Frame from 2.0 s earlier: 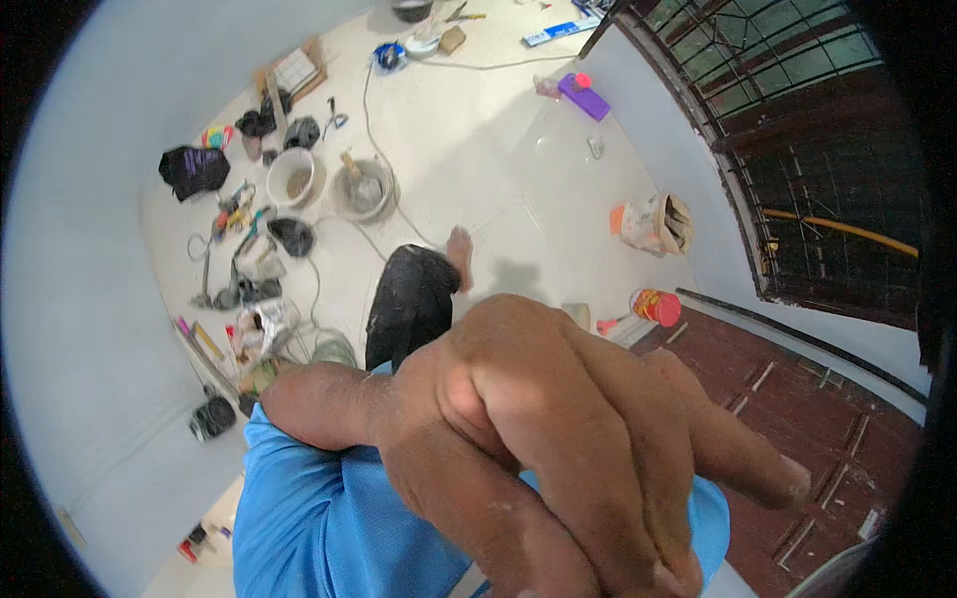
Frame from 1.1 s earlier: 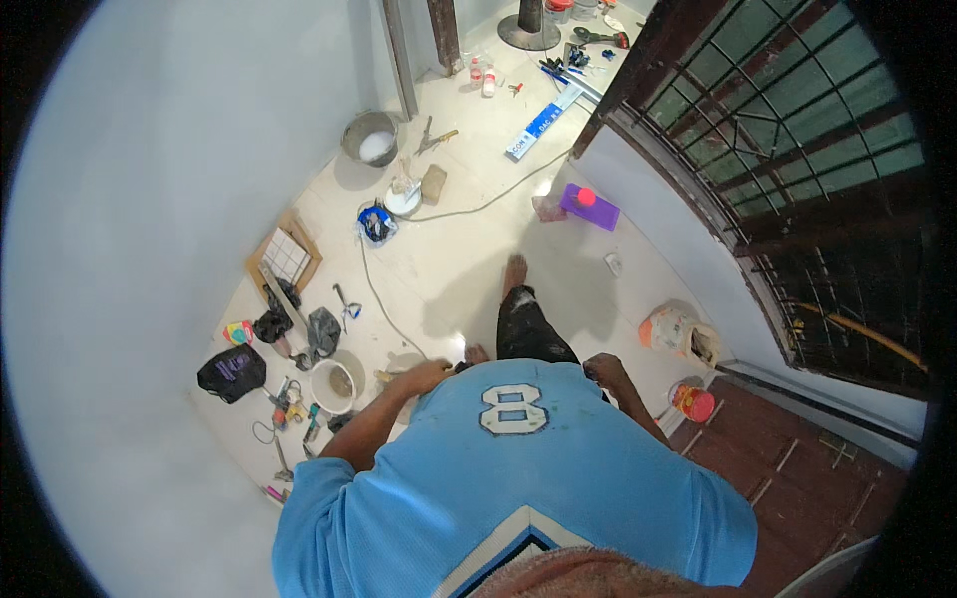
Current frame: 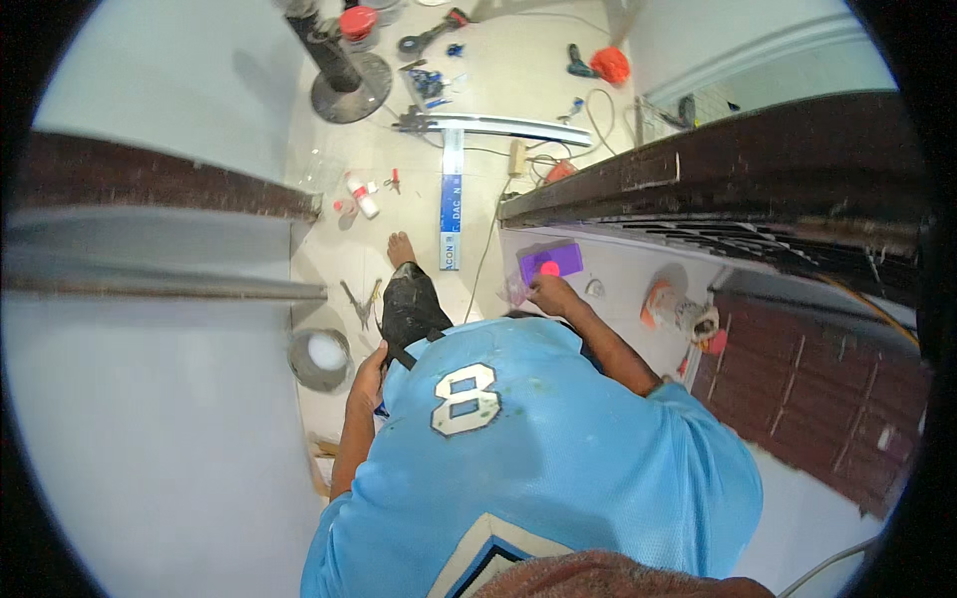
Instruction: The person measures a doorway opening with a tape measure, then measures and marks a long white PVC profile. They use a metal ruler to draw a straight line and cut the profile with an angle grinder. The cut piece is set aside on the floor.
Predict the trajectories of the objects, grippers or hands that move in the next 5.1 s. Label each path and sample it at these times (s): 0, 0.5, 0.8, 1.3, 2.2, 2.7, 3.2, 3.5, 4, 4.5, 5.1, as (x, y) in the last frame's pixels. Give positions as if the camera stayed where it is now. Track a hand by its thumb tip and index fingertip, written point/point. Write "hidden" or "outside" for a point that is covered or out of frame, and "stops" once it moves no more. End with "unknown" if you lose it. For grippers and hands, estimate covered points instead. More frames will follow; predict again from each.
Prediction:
yellow and black tape measure: hidden (673, 156) (673, 156) (673, 156) (673, 156) (673, 156) (673, 156) (673, 156) (673, 156) (666, 166) (769, 147)
left hand: (385, 346)/(401, 351) (329, 279)/(334, 290) (347, 180)/(347, 193) (427, 49)/(419, 59) (617, 19)/(616, 24) (692, 56)/(688, 61) (730, 103)/(719, 115) (734, 117)/(729, 127) (696, 179)/(692, 185) (650, 170)/(650, 173) (764, 157)/(755, 159)
right hand: (528, 298)/(530, 290) (503, 159)/(509, 161) (530, 151)/(534, 155) (571, 126)/(571, 126) (623, 166)/(615, 161) (740, 194)/(738, 192) (768, 188)/(766, 192) (773, 158)/(768, 161) (773, 169)/(765, 169) (784, 179)/(775, 173) (761, 151)/(749, 145)

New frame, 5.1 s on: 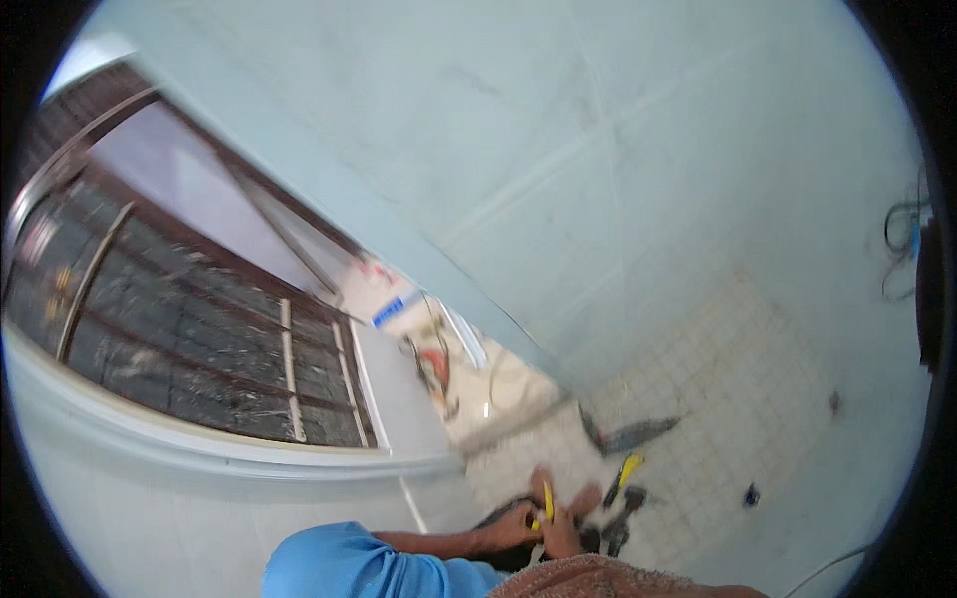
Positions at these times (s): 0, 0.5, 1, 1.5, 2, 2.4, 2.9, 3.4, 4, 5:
yellow and black tape measure: (540, 522) (439, 435) (239, 471) hidden hidden hidden hidden hidden hidden hidden
left hand: (544, 532)/(540, 524) (395, 377)/(407, 378) unknown
right hand: (537, 516)/(550, 501) (420, 411)/(430, 398) (409, 288)/(401, 271) unknown

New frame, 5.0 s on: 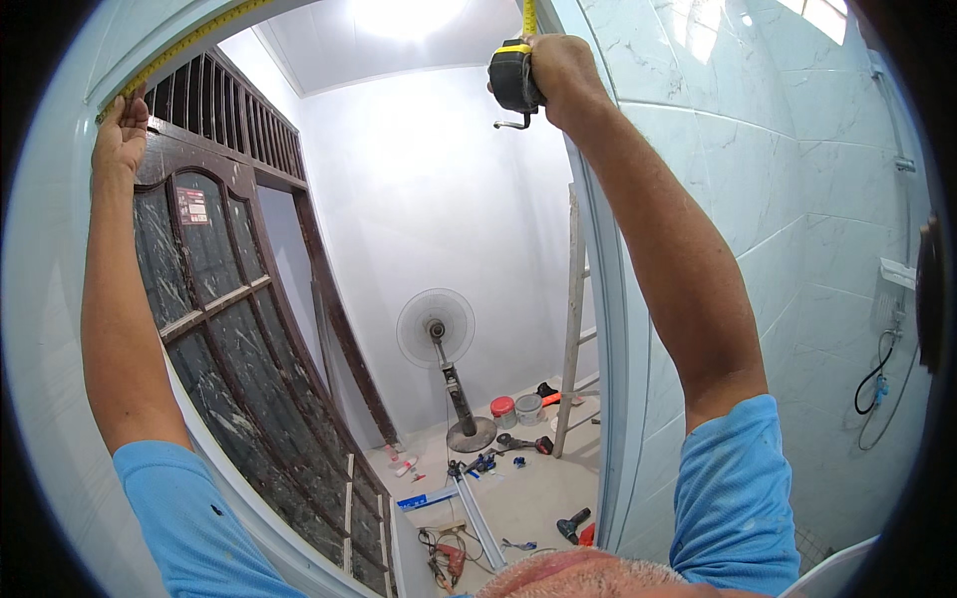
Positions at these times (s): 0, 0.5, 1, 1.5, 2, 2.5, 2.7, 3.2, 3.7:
yellow and black tape measure: (514, 78) (578, 387) (581, 578) (529, 564) (535, 465) (521, 433) (524, 417) hidden hidden

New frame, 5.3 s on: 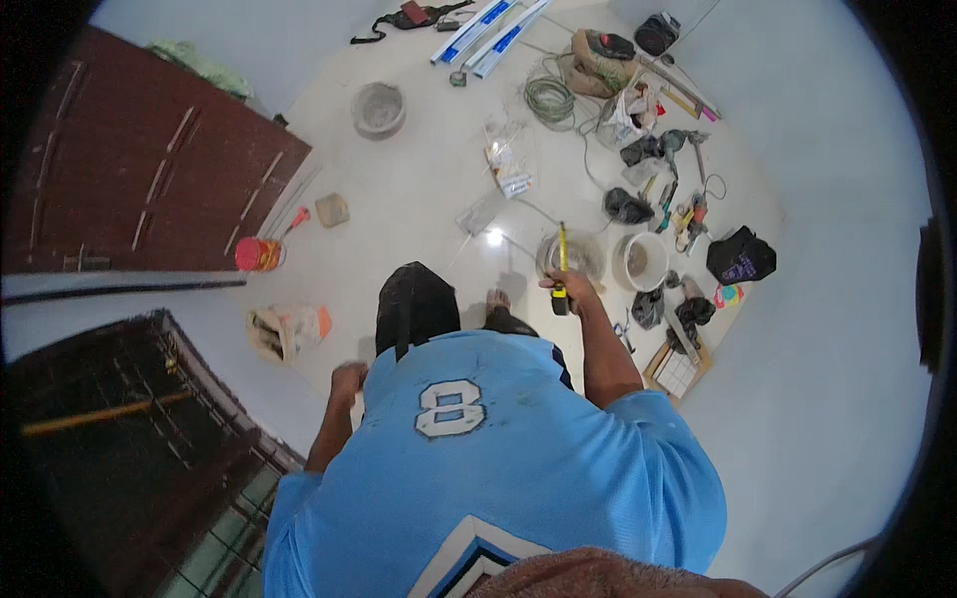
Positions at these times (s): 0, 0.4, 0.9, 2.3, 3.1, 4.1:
yellow and black tape measure: (559, 300) (491, 160) (456, 91) (418, 121) (440, 400) (528, 562)
long white PVC profile with blue film: (508, 37) (508, 37) (508, 37) (513, 71) (553, 200) (590, 459)
left hand: (368, 366)/(369, 377) (326, 200)/(329, 207) (292, 183)/(297, 195) (511, 25)/(515, 34) (574, 52)/(589, 67) (629, 553)/(618, 543)
right hand: (549, 266)/(547, 274) (482, 132)/(484, 140) (455, 76)/(465, 86) (409, 103)/(423, 112) (438, 414)/(459, 422) (518, 561)/(527, 572)

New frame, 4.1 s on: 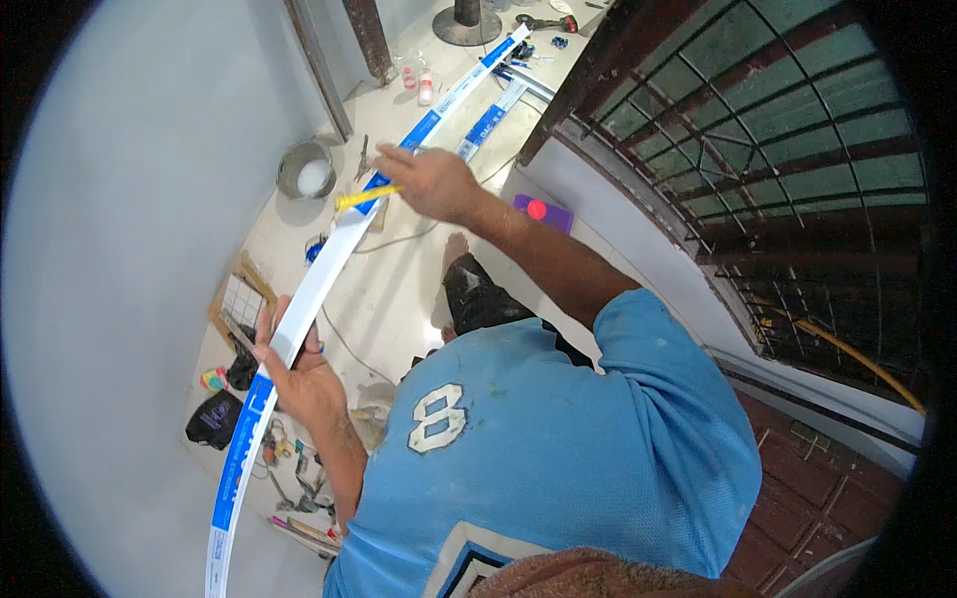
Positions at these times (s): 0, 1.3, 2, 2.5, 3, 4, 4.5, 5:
yellow and black tape measure: (386, 190) outside outside outside outside outside outside (526, 22)
long white PVC profile with blue film: (325, 272) (402, 22) outside (491, 6) (518, 7) (523, 6) (511, 11) (495, 40)
left hand: (253, 353)/(266, 312) (344, 1)/(363, 10) outside outside (492, 3)/outside (551, 13)/(546, 17) (638, 39)/(639, 43) (598, 38)/(600, 46)
right hand: (401, 188)/(382, 167) outside outside outside outside outside (528, 6)/(518, 2) (515, 29)/(507, 24)

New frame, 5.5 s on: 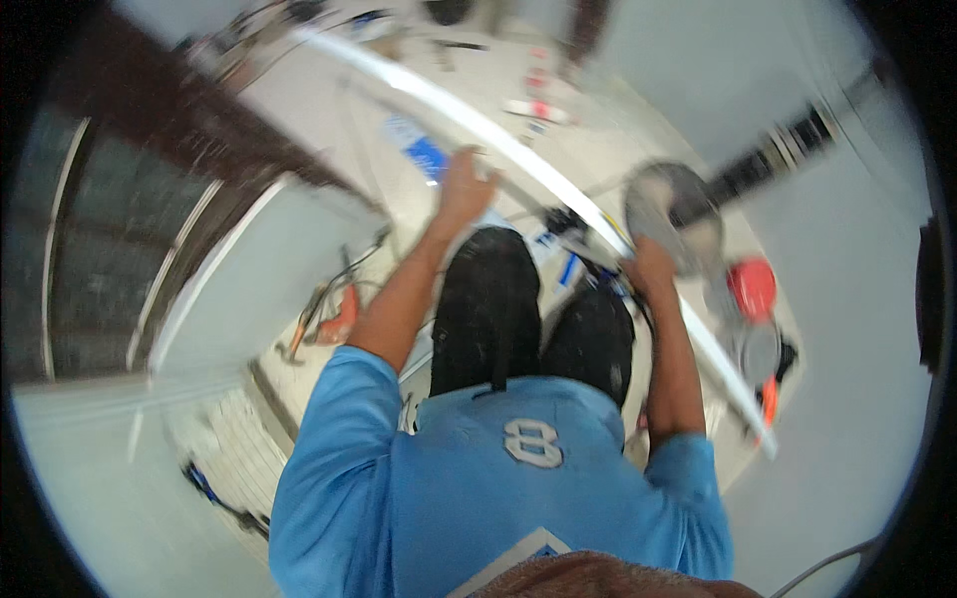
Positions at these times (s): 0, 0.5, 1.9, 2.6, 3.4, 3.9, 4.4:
yellow and black tape measure: (628, 266) (576, 232) (640, 29) (781, 118) (757, 208) (682, 228) (631, 219)
long white PVC profile with blue film: (568, 194) (612, 237) outside hidden hidden outside outside
left hand: (480, 171)/(462, 148) (410, 141)/(417, 125) (498, 39)/(480, 32) outside unknown
right hand: (611, 254)/(630, 246) (594, 240)/(597, 233) (689, 65)/outside (755, 134)/(777, 87) (725, 166)/(739, 127) (661, 199)/(669, 170) (615, 175)/(646, 153)

